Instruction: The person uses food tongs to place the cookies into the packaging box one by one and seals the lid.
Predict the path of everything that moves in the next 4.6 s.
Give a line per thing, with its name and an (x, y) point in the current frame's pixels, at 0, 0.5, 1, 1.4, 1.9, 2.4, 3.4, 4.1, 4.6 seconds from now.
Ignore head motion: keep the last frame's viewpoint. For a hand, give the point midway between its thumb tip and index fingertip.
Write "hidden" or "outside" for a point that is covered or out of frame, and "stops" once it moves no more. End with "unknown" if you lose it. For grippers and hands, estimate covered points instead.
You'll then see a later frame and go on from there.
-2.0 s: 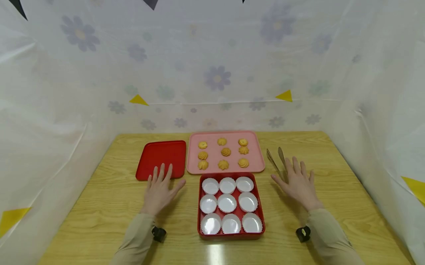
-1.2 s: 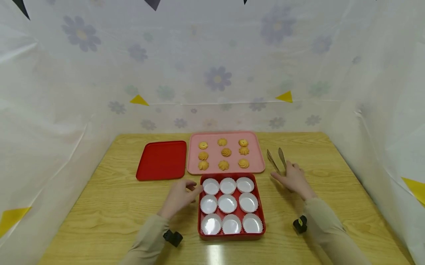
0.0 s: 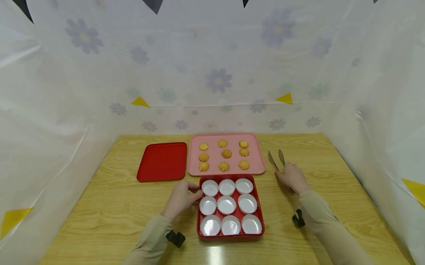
metal food tongs: (280, 166) (277, 162) (269, 161) (263, 165) (258, 165) (255, 166) (255, 166) (257, 166) (249, 162)
round swirl butter cookie: (244, 165) (244, 165) (244, 165) (244, 165) (244, 165) (244, 165) (244, 164) (245, 163) (237, 158)
right hand: (282, 174) (283, 172) (277, 168) (271, 170) (264, 171) (261, 171) (260, 171) (261, 170) (255, 167)

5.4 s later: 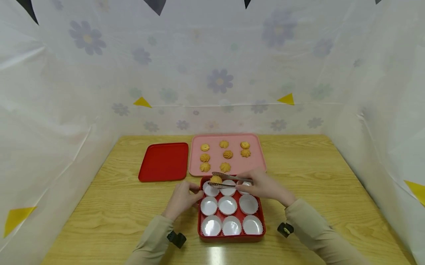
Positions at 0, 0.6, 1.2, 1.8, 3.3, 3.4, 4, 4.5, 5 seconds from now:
metal food tongs: (230, 182) (226, 185) (226, 185) (233, 182) (256, 159) (256, 158) stops
round swirl butter cookie: (216, 180) (212, 185) (210, 190) stops
right hand: (237, 188) (232, 192) (233, 191) (240, 188) (261, 164) (261, 162) (259, 163) stops

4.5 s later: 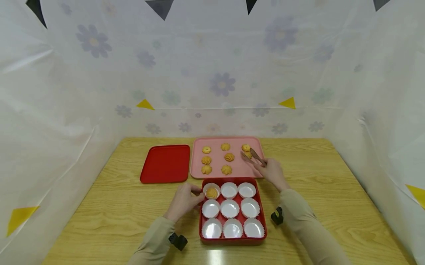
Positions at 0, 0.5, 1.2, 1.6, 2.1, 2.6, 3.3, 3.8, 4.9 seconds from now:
metal food tongs: (255, 160) (254, 159) (255, 160) (256, 159) (257, 159) (257, 160) (252, 168) (249, 178) (245, 187)
flower-shaped butter cookie: (248, 155) (247, 155) (248, 155) (249, 154) (249, 154) (247, 155) (239, 163) (233, 176) (231, 186)
right hand: (260, 167) (258, 167) (259, 167) (259, 164) (261, 164) (265, 166) (263, 174) (259, 182) (255, 194)

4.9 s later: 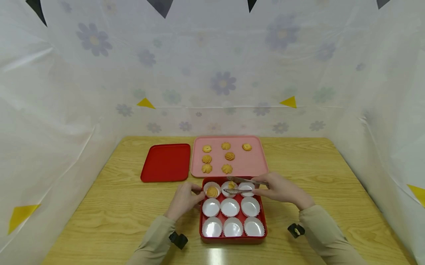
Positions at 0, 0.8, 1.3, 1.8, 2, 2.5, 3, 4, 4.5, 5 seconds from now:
metal food tongs: (245, 186) (242, 187) (244, 187) (241, 187) (239, 187) (240, 187) (238, 188) (240, 186) (241, 183) (239, 178)
flower-shaped butter cookie: (232, 185) (231, 186) (234, 187) (235, 188) (232, 188) (233, 189) (234, 188) (229, 193) stops
right hand: (255, 193) (251, 194) (253, 192) (248, 189) (247, 188) (247, 189) (244, 185) (249, 192) (248, 188) (250, 182)

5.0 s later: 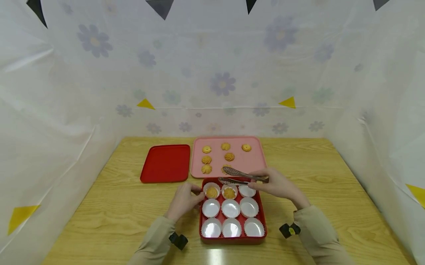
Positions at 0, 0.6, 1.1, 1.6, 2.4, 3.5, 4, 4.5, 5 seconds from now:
metal food tongs: (238, 178) (249, 163) (254, 156) (257, 155) (255, 154) stops
right hand: (249, 182) (255, 169) (261, 163) (262, 161) (257, 158) stops

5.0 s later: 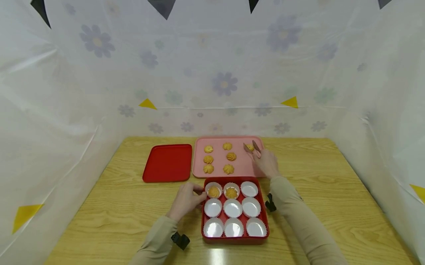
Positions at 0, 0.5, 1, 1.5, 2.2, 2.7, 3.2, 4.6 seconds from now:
metal food tongs: (256, 152) (256, 153) (256, 152) (256, 153) (257, 153) (260, 153) (268, 161) (262, 185)
small ring-shaped butter cookie: (250, 147) (252, 147) (251, 147) (251, 147) (252, 147) (253, 147) (256, 155) (250, 185)
right hand: (259, 157) (259, 157) (260, 157) (259, 156) (259, 155) (263, 160) (274, 169) (272, 189)

